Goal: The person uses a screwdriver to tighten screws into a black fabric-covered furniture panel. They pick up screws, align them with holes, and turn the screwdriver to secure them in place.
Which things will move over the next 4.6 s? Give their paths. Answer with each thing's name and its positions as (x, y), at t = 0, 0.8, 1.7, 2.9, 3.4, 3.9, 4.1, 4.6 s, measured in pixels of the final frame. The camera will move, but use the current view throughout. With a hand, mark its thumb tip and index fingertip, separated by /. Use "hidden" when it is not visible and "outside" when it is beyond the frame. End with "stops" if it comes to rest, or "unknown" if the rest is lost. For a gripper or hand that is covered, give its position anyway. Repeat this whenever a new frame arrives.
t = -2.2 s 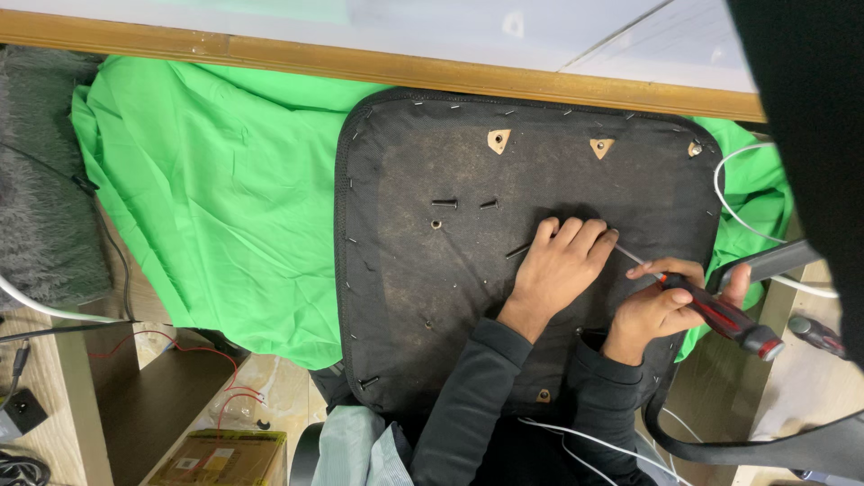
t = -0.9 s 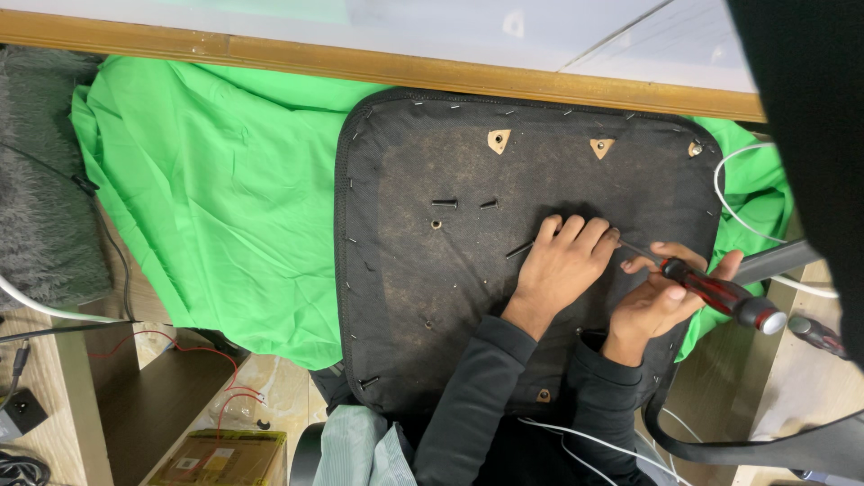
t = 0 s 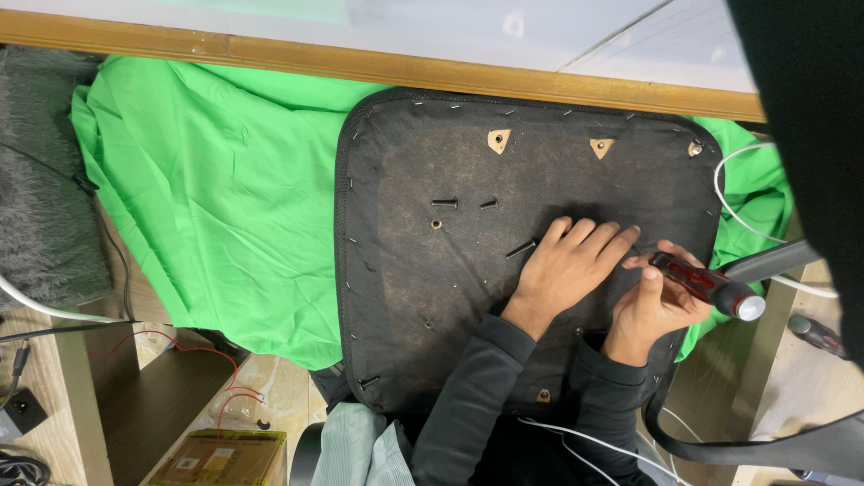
red and black screwdriver: (690, 277) (692, 279) (693, 253) (705, 254) (695, 263) (691, 261) (687, 266) (686, 257)
right hand: (648, 261)/(682, 251) (639, 257)/(682, 253) (657, 252)/(695, 239) (665, 255)/(706, 235) (655, 265)/(687, 240) (647, 259)/(678, 239) (644, 260)/(676, 246) (636, 248)/(674, 235)

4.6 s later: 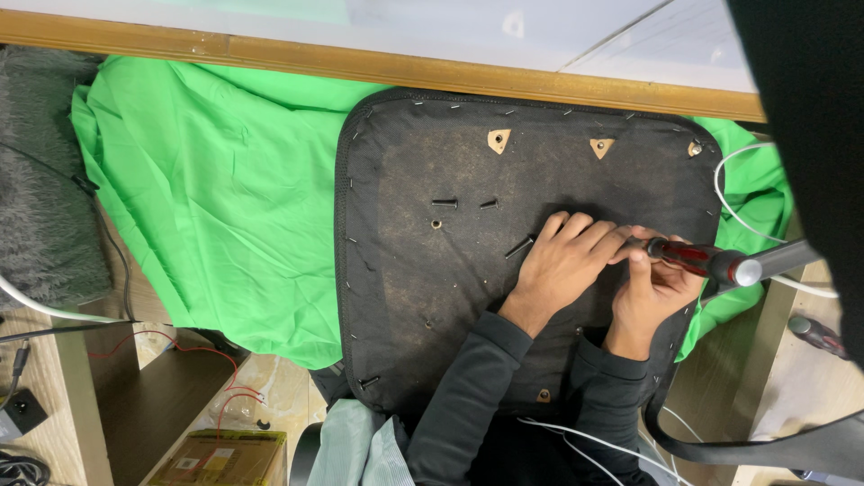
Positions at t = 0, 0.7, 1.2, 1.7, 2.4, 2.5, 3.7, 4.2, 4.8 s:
right hand: (636, 248)/(675, 235) (626, 240)/(649, 228) (622, 239)/(664, 225) (625, 235)/(647, 236) (624, 240)/(653, 234) (625, 236)/(648, 233) (621, 241)/(660, 242) (621, 239)/(645, 243) (624, 240)/(657, 231)

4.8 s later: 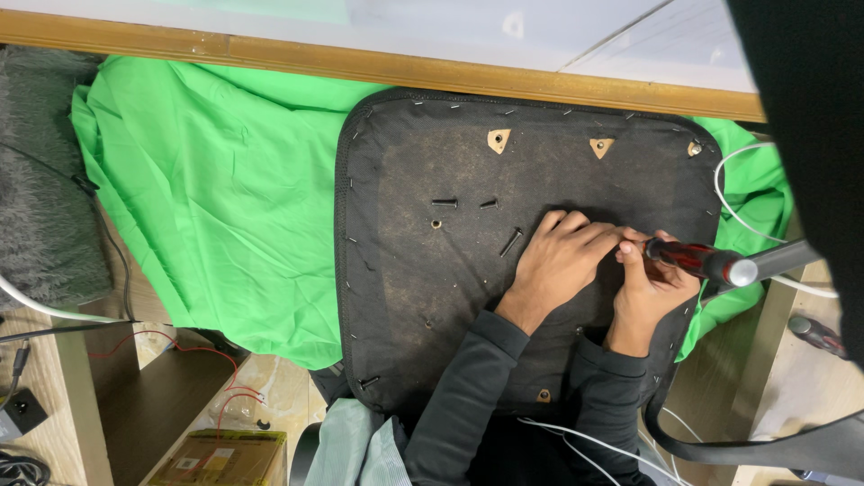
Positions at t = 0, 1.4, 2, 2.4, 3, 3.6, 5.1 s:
red and black screwdriver: (684, 257) (688, 267) (674, 279) (669, 271) (687, 261) (684, 276) (698, 335)
left hand: (600, 250)/(616, 234) (606, 246)/(614, 236) (605, 250)/(612, 236) (601, 251)/(615, 234) (605, 246)/(618, 231) (605, 247)/(606, 241) (545, 247)/(546, 220)
right hand: (624, 241)/(657, 231) (628, 243)/(668, 238) (619, 245)/(661, 237) (618, 248)/(661, 239) (626, 242)/(653, 237) (620, 242)/(650, 239) (697, 299)/(676, 259)

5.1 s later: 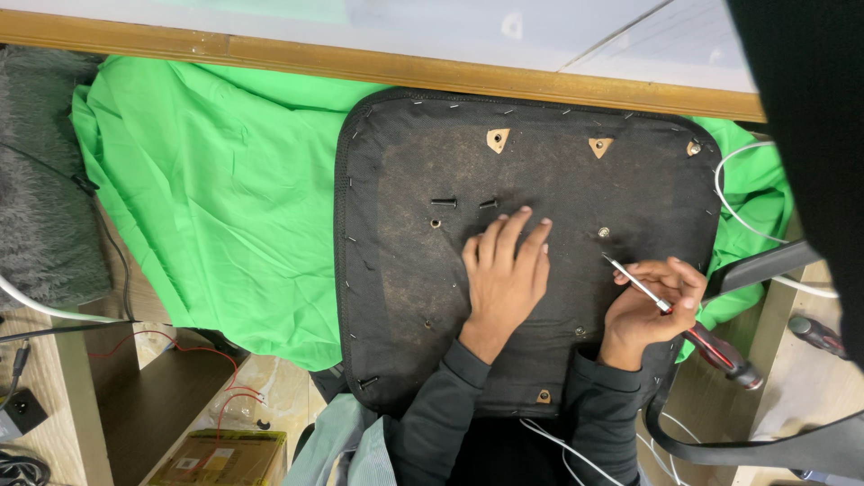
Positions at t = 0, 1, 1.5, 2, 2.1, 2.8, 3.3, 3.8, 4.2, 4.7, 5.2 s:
red and black screwdriver: (697, 335) (622, 312) (693, 314) (700, 311) (703, 308) (709, 261) (733, 273) (724, 268) (716, 266) (708, 257) (700, 254)
small black screw: (607, 258) (566, 222) (608, 236) (607, 236) hidden hidden hidden hidden hidden hidden hidden
left hand: (544, 247)/(544, 220) (502, 220)/(497, 211) (533, 241)/(505, 215) (598, 261)/(596, 223) (606, 256)/(606, 223) (598, 243)/(610, 233) (595, 246)/(626, 212) (599, 250)/(629, 208) (599, 248)/(627, 212) (595, 245)/(613, 227) (602, 240)/(613, 234)
right hand: (696, 298)/(674, 258) (599, 266)/(590, 250) (696, 274)/(679, 244) (708, 280)/(686, 234) (704, 273)/(690, 232) (647, 234)/(689, 217) (672, 240)/(720, 225) (659, 237)/(702, 221) (653, 236)/(694, 221) (637, 243)/(692, 215) (632, 236)/(657, 221)

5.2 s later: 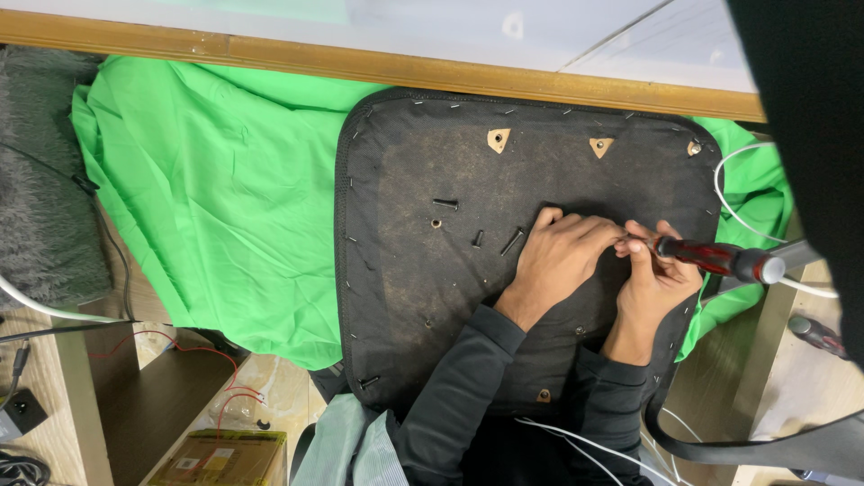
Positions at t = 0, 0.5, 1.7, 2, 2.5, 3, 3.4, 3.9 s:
red and black screwdriver: (702, 254) (686, 250) (670, 256) (694, 260) (674, 259) (684, 258) (696, 256) (704, 266)
right hand: (634, 236)/(659, 221) (627, 238)/(643, 234) (618, 241)/(656, 233) (626, 238)/(663, 232) (621, 244)/(660, 231) (623, 244)/(666, 230) (628, 245)/(681, 222) (631, 243)/(689, 222)

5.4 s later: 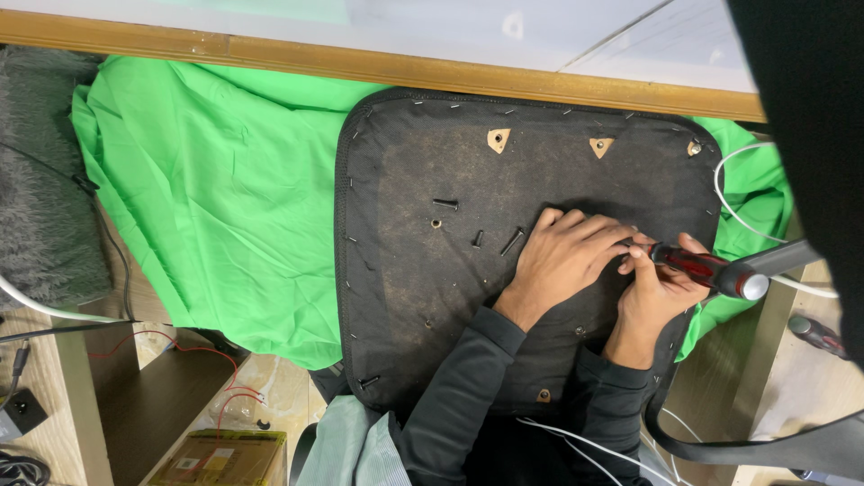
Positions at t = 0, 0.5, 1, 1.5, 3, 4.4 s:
right hand: (636, 247)/(687, 235) (630, 246)/(674, 235) (635, 242)/(663, 237) (625, 245)/(665, 234) (633, 244)/(677, 240) (627, 243)/(663, 238)

